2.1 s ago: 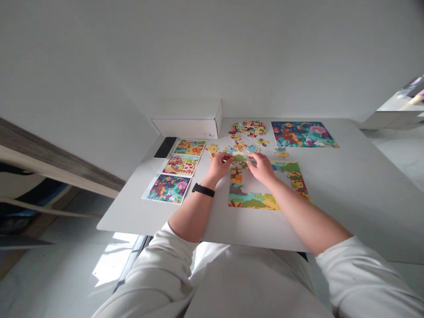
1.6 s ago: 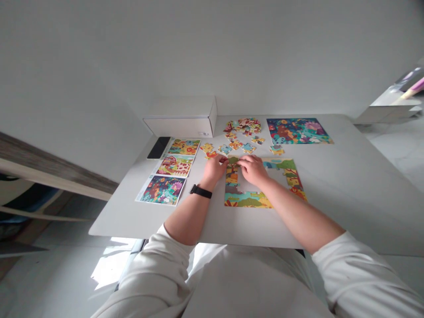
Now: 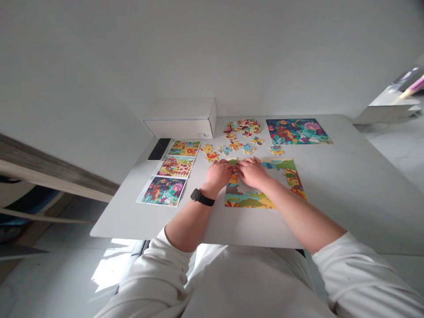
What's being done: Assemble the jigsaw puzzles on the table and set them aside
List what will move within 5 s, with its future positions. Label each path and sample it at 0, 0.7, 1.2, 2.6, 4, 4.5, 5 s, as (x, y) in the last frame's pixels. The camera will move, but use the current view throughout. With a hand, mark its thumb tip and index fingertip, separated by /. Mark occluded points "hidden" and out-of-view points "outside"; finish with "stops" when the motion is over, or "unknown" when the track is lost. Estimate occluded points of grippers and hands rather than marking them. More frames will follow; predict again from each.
green tree corner puzzle piece: (234, 163) (236, 163) (236, 165) (229, 162) (225, 163) stops
partly assembled safari jigsaw puzzle: (264, 182) (264, 182) (264, 182) (255, 183) stops
red and yellow lion puzzle piece: (213, 156) (213, 156) (213, 156) (213, 156) (207, 159) (206, 157) (235, 157)
left hand: (230, 169)/(233, 169) (233, 171)/(238, 163) (236, 173)/(239, 165) (237, 196)/(240, 165) (205, 165)/(206, 160) (208, 164)/(202, 150) (236, 162)/(232, 150)
right hand: (238, 172)/(234, 169) (246, 166)/(241, 161) (244, 166)/(239, 163) (281, 193)/(273, 171) (278, 162)/(273, 162) (279, 161)/(273, 162) (289, 153)/(282, 149)

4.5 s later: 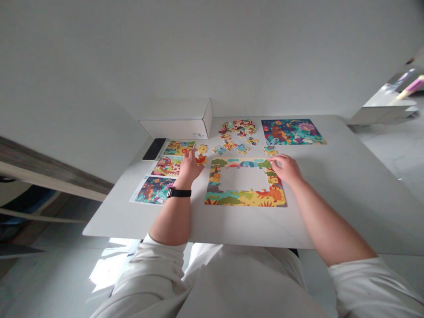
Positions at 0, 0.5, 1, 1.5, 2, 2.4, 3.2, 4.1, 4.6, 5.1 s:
red and yellow lion puzzle piece: (200, 158) (225, 158) (249, 163) (258, 163) (255, 168) (258, 173) (261, 185) stops
left hand: (202, 165)/(197, 151) (227, 163)/(224, 151) (252, 165)/(245, 164) (245, 165)/(242, 163) (248, 176)/(251, 164) (250, 179)/(255, 170) (255, 189)/(262, 182) (257, 194)/(263, 193) (258, 194)/(263, 192) (254, 179)/(257, 176)
right hand: (272, 162)/(266, 163) (280, 155)/(274, 151) (260, 161)/(260, 159) (264, 161)/(265, 163) (260, 165)/(260, 166) (259, 167)/(260, 167) (266, 184)/(266, 181) (268, 178)/(270, 176) (268, 181)/(272, 178) (267, 171)/(272, 173)

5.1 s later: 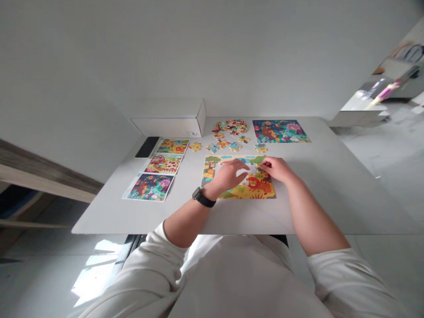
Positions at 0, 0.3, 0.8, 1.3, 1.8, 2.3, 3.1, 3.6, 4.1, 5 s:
yellow puzzle piece: (195, 147) (196, 146) (196, 146) (196, 141) (239, 162) (243, 164) (240, 162) (242, 166) (243, 172) (242, 179)
left hand: (245, 173)/(249, 171) (199, 149)/(201, 146) (194, 152)/(191, 142) (199, 146)/(193, 144) (244, 169)/(238, 167) (240, 168)/(234, 168) (235, 163)/(230, 164) (238, 166)/(233, 163) (238, 179)/(242, 170) (238, 182)/(242, 178)
right hand: (258, 167)/(262, 169) (258, 166)/(260, 168) (260, 164)/(261, 166) (259, 165)/(258, 167) (242, 167)/(245, 169) (245, 165)/(248, 169) (244, 168)/(247, 171) (246, 164)/(250, 169) (247, 167)/(248, 171) (246, 177)/(245, 174)

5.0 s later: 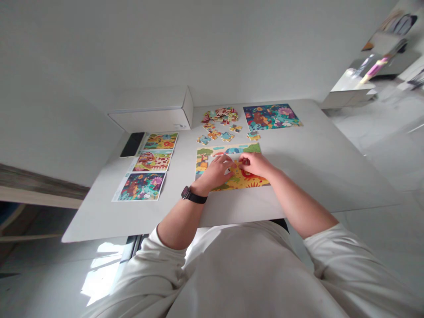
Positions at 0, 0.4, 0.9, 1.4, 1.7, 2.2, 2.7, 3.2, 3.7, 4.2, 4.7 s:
left hand: (232, 173)/(237, 168) (231, 173)/(236, 171) (237, 178)/(243, 175) (239, 186)/(243, 175) (239, 188)/(243, 175) (239, 187)/(244, 174) (218, 162)/(217, 152) (203, 160)/(210, 153) (207, 154)/(207, 147) (203, 152)/(202, 145) (208, 146)/(206, 145)
right hand: (240, 166)/(239, 164) (242, 161)/(240, 160) (245, 156)/(242, 157) (245, 157)/(243, 158) (248, 163)/(246, 156) (250, 163)/(247, 156) (252, 158)/(251, 152) (253, 156)/(251, 151) (261, 139)/(263, 138) (251, 141)/(258, 133) (245, 134)/(249, 126)

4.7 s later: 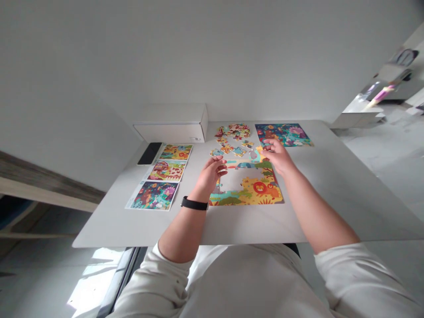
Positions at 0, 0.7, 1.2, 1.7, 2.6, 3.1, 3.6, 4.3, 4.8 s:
blue, grey and yellow puzzle piece: (264, 149) (248, 176) (246, 173) (241, 176) (225, 183) (225, 185) stops
left hand: (224, 161)/(221, 159) (246, 181)/(241, 170) (242, 172)/(236, 165) (239, 169)/(233, 163) (220, 176)/(222, 174) (221, 178)/(224, 178) (221, 177)/(223, 177) (218, 182)/(219, 179) (219, 185)/(220, 181)
right hand: (259, 151)/(263, 144) (250, 169)/(249, 162) (250, 169)/(250, 164) (245, 174)/(245, 168) (239, 187)/(233, 183) (238, 188)/(231, 186) (239, 190)/(231, 186) (238, 191)/(231, 187) (235, 197)/(229, 192)

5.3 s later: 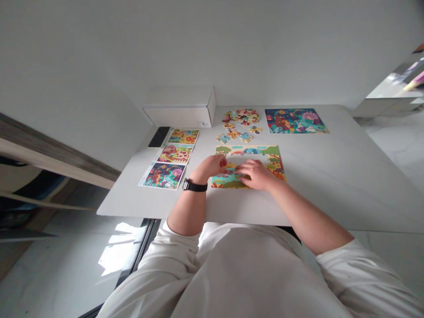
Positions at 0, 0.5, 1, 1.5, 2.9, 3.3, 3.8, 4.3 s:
yellow puzzle piece with dark patch: (256, 130) (256, 130) (256, 130) (256, 130) (254, 124) (247, 130) (244, 153) (245, 155)
left hand: (227, 173)/(225, 166) (224, 159)/(225, 160) (225, 154)/(227, 151) (214, 146)/(215, 139) (249, 129)/(253, 128) (244, 134)/(241, 135) (244, 160)/(238, 158) (243, 155)/(237, 156)
right hand: (239, 179)/(234, 176) (254, 162)/(248, 159) (271, 160)/(269, 153) (271, 160)/(270, 148) (281, 143)/(278, 140) (280, 142)/(276, 141) (249, 156)/(249, 155) (248, 160)/(250, 160)

